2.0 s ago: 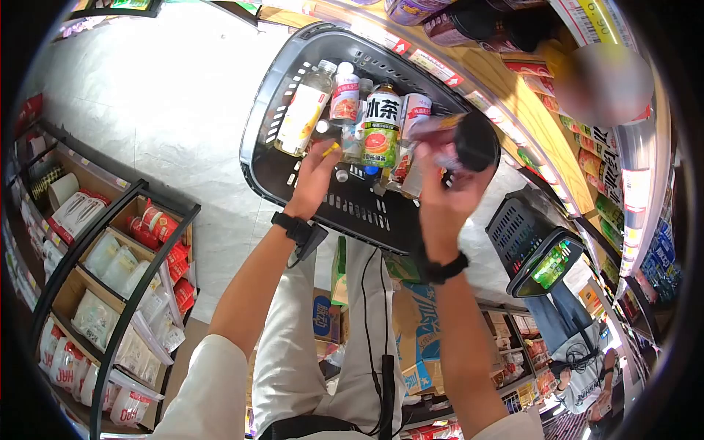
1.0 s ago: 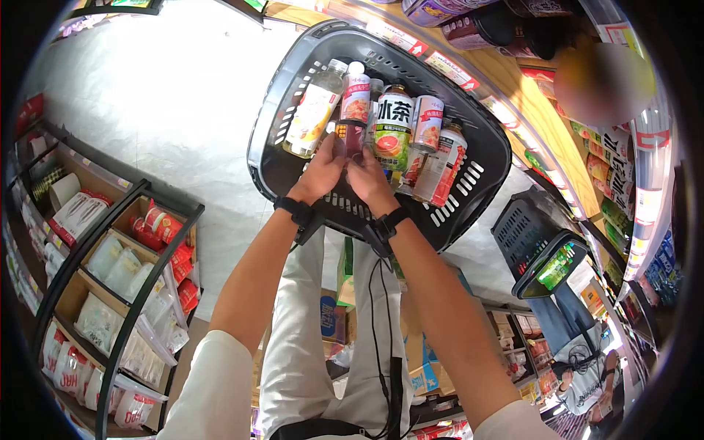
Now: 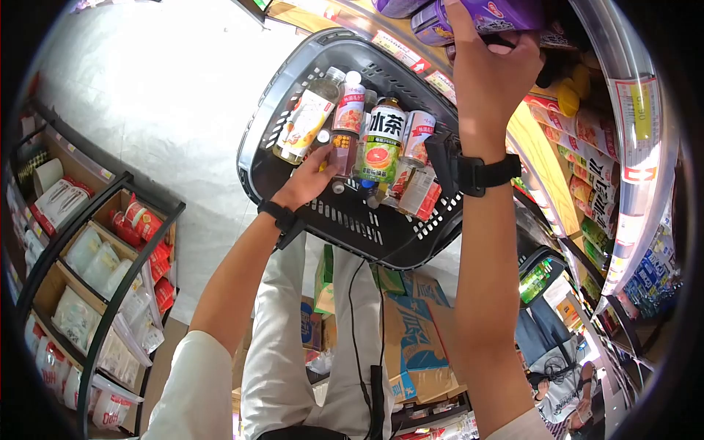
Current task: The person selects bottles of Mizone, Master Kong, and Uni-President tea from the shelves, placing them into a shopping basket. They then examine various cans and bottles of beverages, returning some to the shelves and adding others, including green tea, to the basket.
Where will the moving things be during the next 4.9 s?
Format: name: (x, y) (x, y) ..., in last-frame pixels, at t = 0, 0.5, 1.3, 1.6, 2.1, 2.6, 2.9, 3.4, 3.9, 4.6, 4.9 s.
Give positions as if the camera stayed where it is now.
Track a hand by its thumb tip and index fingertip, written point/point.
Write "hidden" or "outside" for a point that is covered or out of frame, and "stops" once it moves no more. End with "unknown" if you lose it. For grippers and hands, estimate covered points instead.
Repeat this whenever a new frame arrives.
purple porridge can: (479, 16) (362, 173) (366, 133) (364, 91) stops
purple porridge can: (398, 5) (398, 5) (398, 5) (398, 5) outside (352, 189) (357, 184) (353, 139) stops
left hand: (337, 166)/(333, 148) (322, 132)/(363, 148) (350, 140)/(354, 143) (341, 152)/(352, 149) (328, 149)/(338, 151) (304, 136)/(352, 151) (350, 170)/(355, 162) (361, 168)/(358, 150) (334, 235)/(334, 229) (401, 413)/(399, 395) (402, 409)/(390, 396)
right hand: (460, 7)/(492, 14) (370, 167)/(358, 180) (358, 154)/(385, 140) (377, 145)/(400, 127) outside (363, 186)/(349, 183) (355, 181)/(352, 188) (364, 177)/(378, 167) (429, 310)/(429, 306) outside outside

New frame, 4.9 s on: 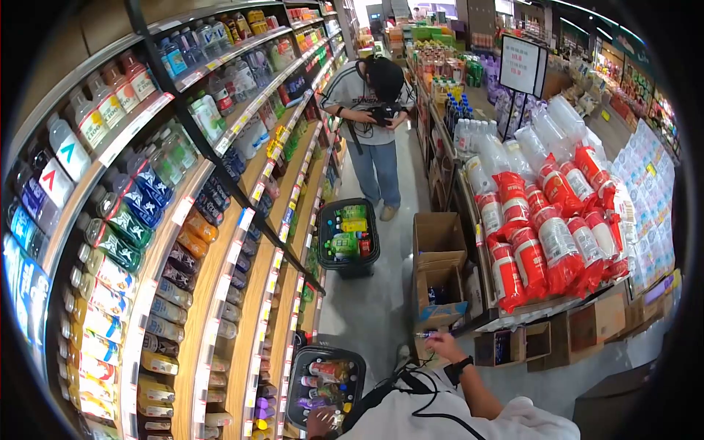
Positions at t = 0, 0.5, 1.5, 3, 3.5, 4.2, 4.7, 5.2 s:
green plum tea bottle: (353, 212) (353, 212) (353, 212) (353, 212) (353, 212) (350, 213) (350, 213) (364, 225)
left hand: (316, 409)/(324, 407) (328, 326)/(333, 327) (313, 227)/(319, 232) (337, 265)/(339, 263) (364, 225)/(366, 226) (374, 224)/(376, 223) (367, 226)/(369, 226) (361, 225)/(364, 231)
right hand: (428, 342)/(427, 343) (443, 298)/(440, 299) (387, 226)/(387, 230) (367, 156)/(368, 158) (354, 180)/(358, 182) (356, 218)/(355, 207) (352, 215)/(353, 214) (365, 213)/(364, 216)

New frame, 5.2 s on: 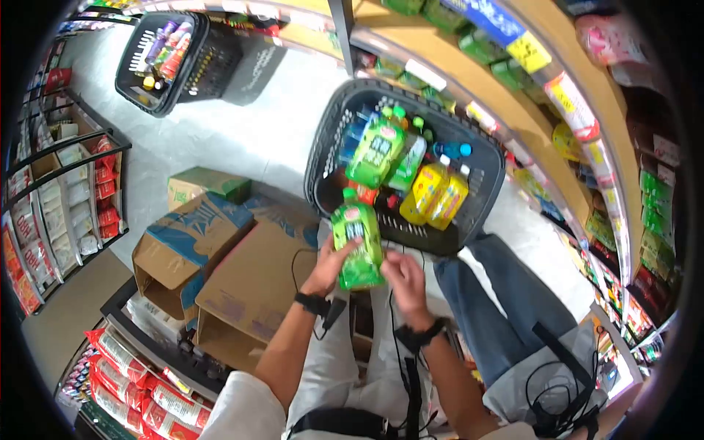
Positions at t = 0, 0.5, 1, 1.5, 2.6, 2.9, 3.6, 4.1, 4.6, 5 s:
green plum tea bottle: (356, 242) (379, 228) (397, 50) (390, 4) hidden hidden (388, 15) stops
green plum tea bottle: (376, 150) (376, 150) (376, 150) (378, 145) (382, 159) (398, 212) (420, 189) (444, 61) (445, 28) (440, 43)
left hand: (358, 239)/(355, 228) (381, 245)/(376, 206) (397, 117)/(368, 74) (365, 159)/(359, 145) (395, 174)/(386, 173) (412, 233)/(393, 216) (413, 215)/(405, 195) (437, 80)/(421, 43) (442, 45)/(426, 25) (387, 146)/(376, 131)
right hand: (383, 268)/(388, 254) (381, 253)/(380, 217) (393, 61)/(413, 28) (376, 20)/(391, 7) (421, 222)/(419, 221) (438, 202)/(414, 205) (419, 206)/(423, 190) (448, 71)/(464, 41) (445, 48)/(457, 41) (437, 100)/(457, 94)

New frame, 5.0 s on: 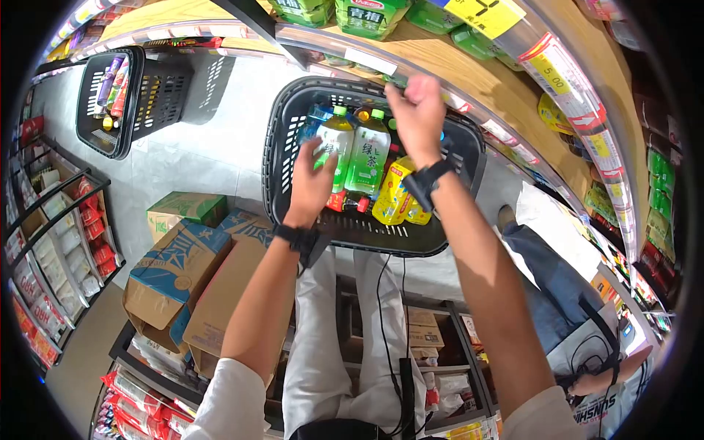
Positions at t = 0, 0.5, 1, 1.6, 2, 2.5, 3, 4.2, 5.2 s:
green tea bottle with white label: (368, 155) (369, 152) (374, 171) (380, 261) (401, 217) (446, 62) (442, 40) (430, 42) (430, 42)
green tea bottle with white label: (333, 148) (333, 148) (333, 148) (333, 148) (333, 148) hidden hidden (386, 215) (483, 125)
left hand: (335, 156)/(322, 140) (331, 222)/(327, 214) (337, 200)/(332, 189) (379, 246)/(379, 254) (392, 253)/(390, 200) (418, 86)/(416, 51) (416, 57)/(403, 35) (393, 246)/(374, 219) (472, 158)/(460, 100)
right hand: (386, 92)/(410, 79) (352, 159)/(385, 149) (358, 182)/(388, 168) (384, 241)/(388, 249) (402, 234)/(395, 211) (431, 82)/(474, 46) (424, 49)/(435, 33) (401, 209)/(385, 209) (478, 137)/(514, 100)

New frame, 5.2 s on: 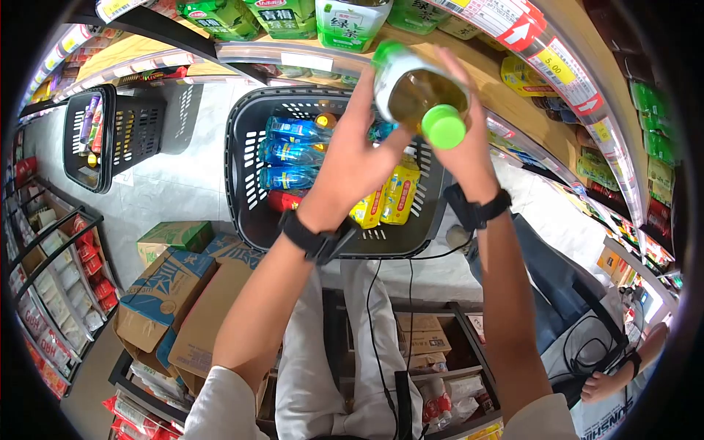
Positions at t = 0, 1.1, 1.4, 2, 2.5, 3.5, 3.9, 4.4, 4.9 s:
green tea bottle with white label: (418, 92) (415, 40) stops
yellow drink bottle with white cap: (368, 205) (368, 205) (369, 183) (369, 198) (382, 226) (482, 214) (534, 108) (532, 89) (520, 81)
left hand: (409, 130)/(385, 71) (337, 245)/(332, 235) (340, 253)/(335, 239) (324, 253)/(327, 243) (340, 255)/(326, 221) (437, 232)/(449, 181) (495, 105)/(501, 73) (508, 80)/(503, 69) (481, 82)/(475, 73)
right hand: (414, 106)/(443, 52) (395, 152)/(425, 131) (350, 195)/(391, 178) (349, 204)/(391, 191) (353, 225)/(371, 201) (458, 233)/(472, 193) (512, 112)/(531, 89) (517, 81)/(526, 80) (445, 169)/(458, 167)

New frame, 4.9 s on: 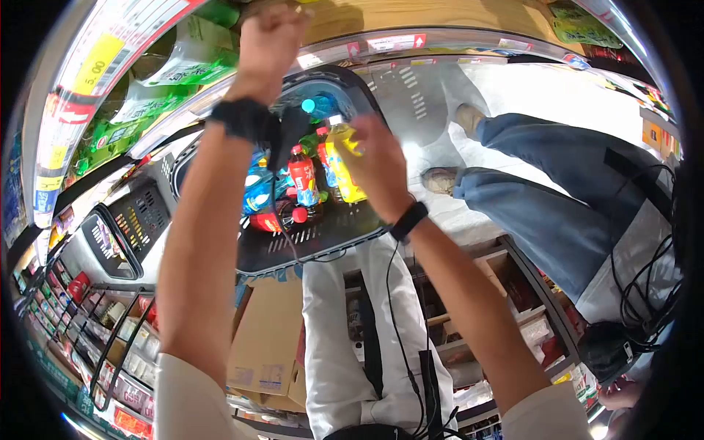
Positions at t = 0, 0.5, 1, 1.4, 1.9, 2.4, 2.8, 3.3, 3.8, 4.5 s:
yellow drink bottle with white cap: (345, 165) (338, 156) (316, 198) (292, 271) (292, 244) (342, 64) outside (317, 4) stops
small tea bottle with red and blue label: (304, 178) (304, 178) (304, 178) (304, 178) (304, 178) (304, 178) (304, 178) (304, 178) (306, 175) (268, 377)
left hand: (303, 19)/(300, 12) (302, 242)/(301, 237) (280, 256)/(282, 243) (264, 268)/(298, 259) (283, 283)/(292, 240) (292, 90)/(282, 43) (289, 30)/(297, 17) (263, 163)/(272, 158) (262, 262)/(270, 256) (236, 361)/(269, 349)
right hand: (335, 140)/(357, 126) (330, 179)/(365, 162) (308, 205)/(315, 195) (297, 249)/(301, 266) (303, 274)/(301, 242) (331, 96)/(373, 28) (318, 26)/outside (307, 127)/(334, 110) (295, 189)/(309, 179) (236, 384)/(246, 368)

